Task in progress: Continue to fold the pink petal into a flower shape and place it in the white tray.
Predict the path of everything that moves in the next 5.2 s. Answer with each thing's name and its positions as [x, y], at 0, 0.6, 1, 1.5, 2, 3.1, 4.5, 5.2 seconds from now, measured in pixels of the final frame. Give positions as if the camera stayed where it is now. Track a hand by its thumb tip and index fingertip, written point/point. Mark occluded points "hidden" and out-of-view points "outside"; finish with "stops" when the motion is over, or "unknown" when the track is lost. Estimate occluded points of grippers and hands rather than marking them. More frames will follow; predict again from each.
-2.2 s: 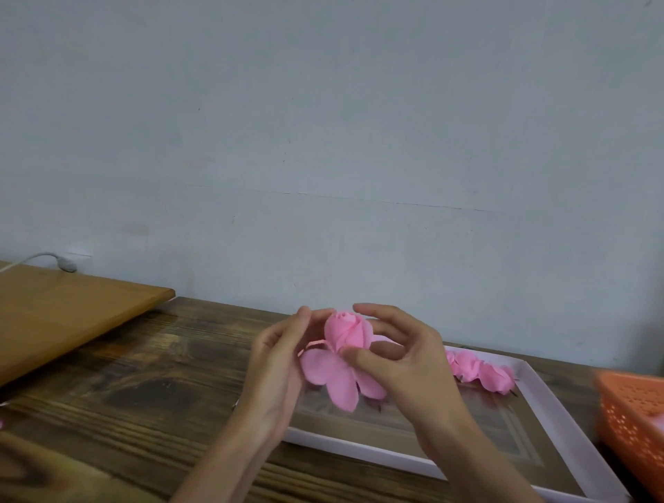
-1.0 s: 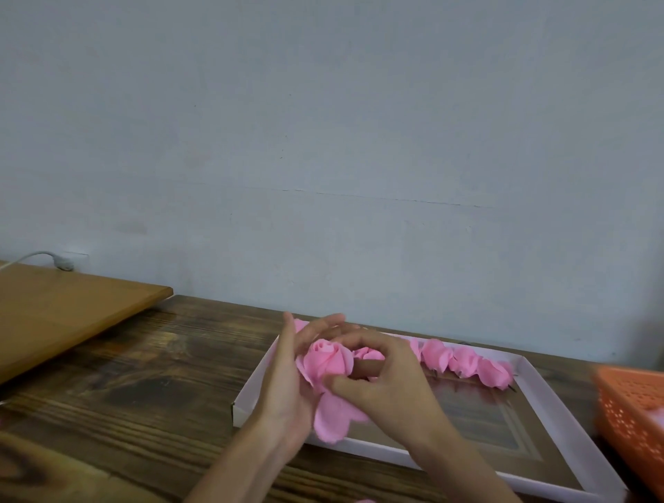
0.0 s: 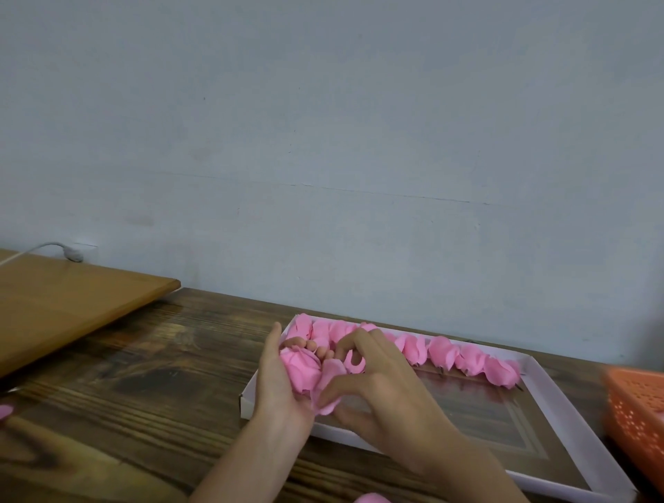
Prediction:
pink artificial rose: [308, 374] [316, 370] [317, 366] [312, 364] [316, 364] [315, 361] [319, 359] [341, 363]
left hand: [285, 316]/[308, 345] [300, 314]/[323, 350] [305, 310]/[322, 342] [297, 311]/[332, 327] [307, 314]/[335, 322] [305, 312]/[334, 333] [310, 309]/[334, 332] [368, 409]/[375, 341]
right hand: [319, 403]/[315, 405] [317, 394]/[315, 372] [308, 395]/[340, 357] [313, 387]/[321, 368] [315, 391]/[318, 361] [307, 389]/[330, 364] [326, 374]/[327, 370] [348, 379]/[350, 340]

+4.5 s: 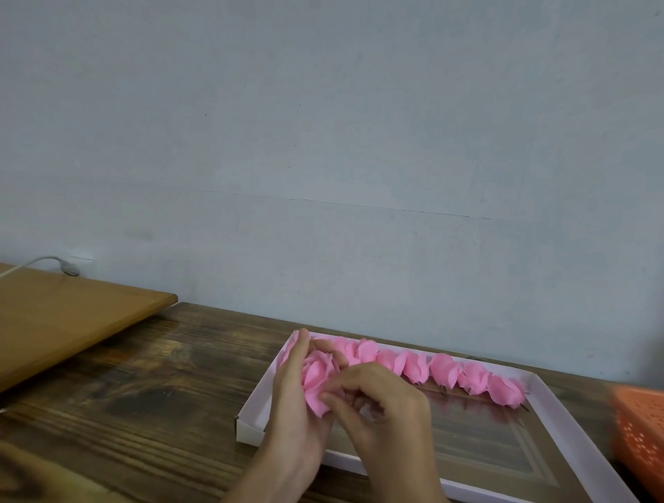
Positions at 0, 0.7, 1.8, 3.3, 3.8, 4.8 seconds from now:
pink artificial rose: [319, 380] [341, 384] [327, 371] [337, 352] [339, 340] [355, 356]
left hand: [310, 327]/[334, 351] [369, 433]/[376, 360] [365, 351]/[354, 343] [363, 355]/[360, 324] [351, 339]/[362, 334] [367, 353]/[367, 337]
right hand: [326, 395]/[327, 392] [349, 401]/[351, 360] [342, 358]/[354, 340] [337, 362]/[332, 350] [342, 363]/[352, 345] [379, 352]/[352, 328]

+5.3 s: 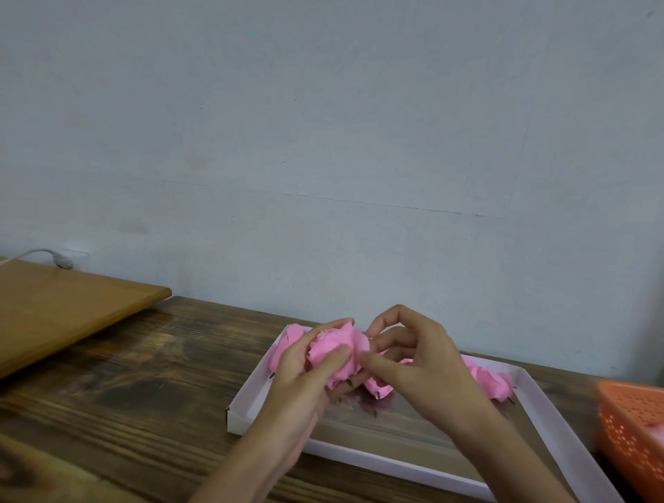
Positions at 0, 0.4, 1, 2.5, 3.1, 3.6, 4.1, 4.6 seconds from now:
pink artificial rose: [338, 352] [326, 348] [310, 348] [339, 365] [344, 377] [355, 386] [343, 378] [329, 370]
left hand: [350, 345]/[351, 323] [338, 331]/[345, 320] [357, 352]/[339, 320] [345, 371]/[363, 335] [353, 382]/[375, 347] [404, 409]/[379, 347] [392, 387]/[366, 341] [371, 373]/[357, 349]
right hand: [362, 356]/[370, 338] [335, 373]/[346, 356] [371, 358]/[358, 343] [356, 376]/[350, 362] [348, 380]/[351, 381] [352, 406]/[354, 365] [338, 396]/[345, 365] [328, 377]/[324, 365]

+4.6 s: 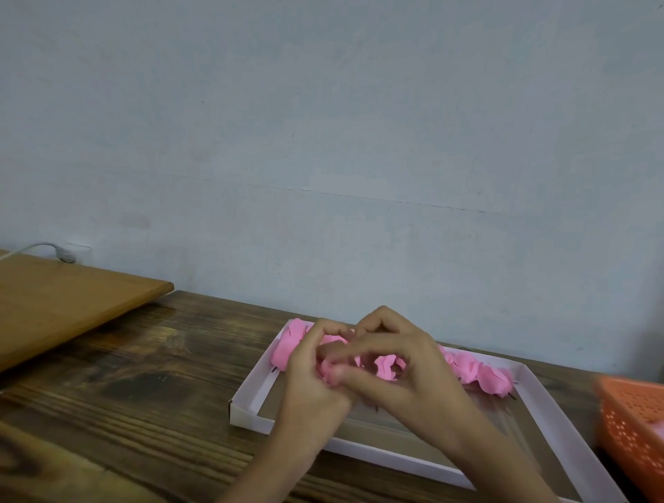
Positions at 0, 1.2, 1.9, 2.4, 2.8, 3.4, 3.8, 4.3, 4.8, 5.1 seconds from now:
pink artificial rose: [332, 363] [317, 353] [300, 344] [297, 346] [317, 353] [334, 359] [330, 355] [330, 359] [341, 364] [335, 364]
left hand: [374, 366]/[360, 343] [359, 376]/[357, 344] [342, 328]/[342, 342] [349, 340]/[327, 332] [351, 369]/[341, 338] [335, 380]/[359, 323] [340, 364]/[358, 323] [340, 367]/[361, 327] [381, 393]/[365, 326] [383, 384]/[354, 318]
right hand: [332, 369]/[328, 358] [324, 352]/[313, 343] [310, 357]/[304, 344] [328, 365]/[323, 383] [333, 372]/[306, 354] [357, 365]/[339, 342] [356, 359]/[348, 344] [342, 365]/[343, 364] [342, 380]/[339, 351] [337, 379]/[330, 349]

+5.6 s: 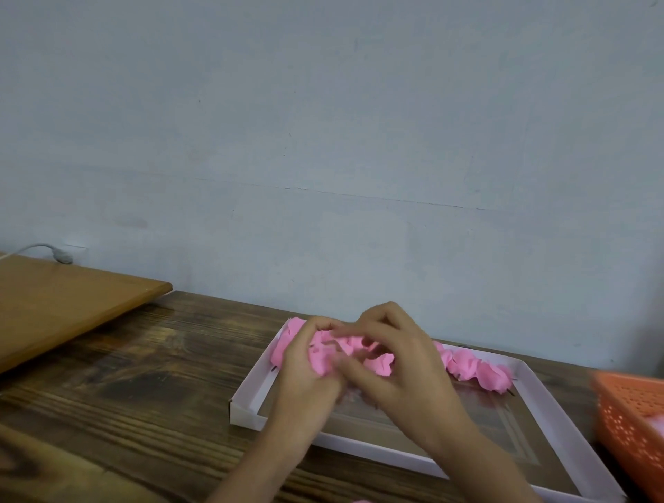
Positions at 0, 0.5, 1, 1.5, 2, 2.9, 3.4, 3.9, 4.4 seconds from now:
pink artificial rose: [323, 356] [307, 352] [304, 349] [301, 350] [304, 357] [310, 364] [352, 343] [408, 365] [408, 370]
left hand: [367, 352]/[353, 336] [338, 317]/[333, 315] [350, 320]/[358, 341] [339, 319]/[351, 350] [335, 316]/[331, 357] [347, 320]/[326, 366] [333, 313]/[350, 322] [332, 369]/[326, 379] [335, 372]/[329, 394]
right hand: [336, 355]/[333, 341] [313, 372]/[307, 359] [312, 361]/[303, 352] [310, 359]/[302, 359] [304, 370]/[298, 361] [319, 357]/[307, 377] [360, 345]/[351, 370] [403, 360]/[415, 374] [432, 296]/[439, 287]

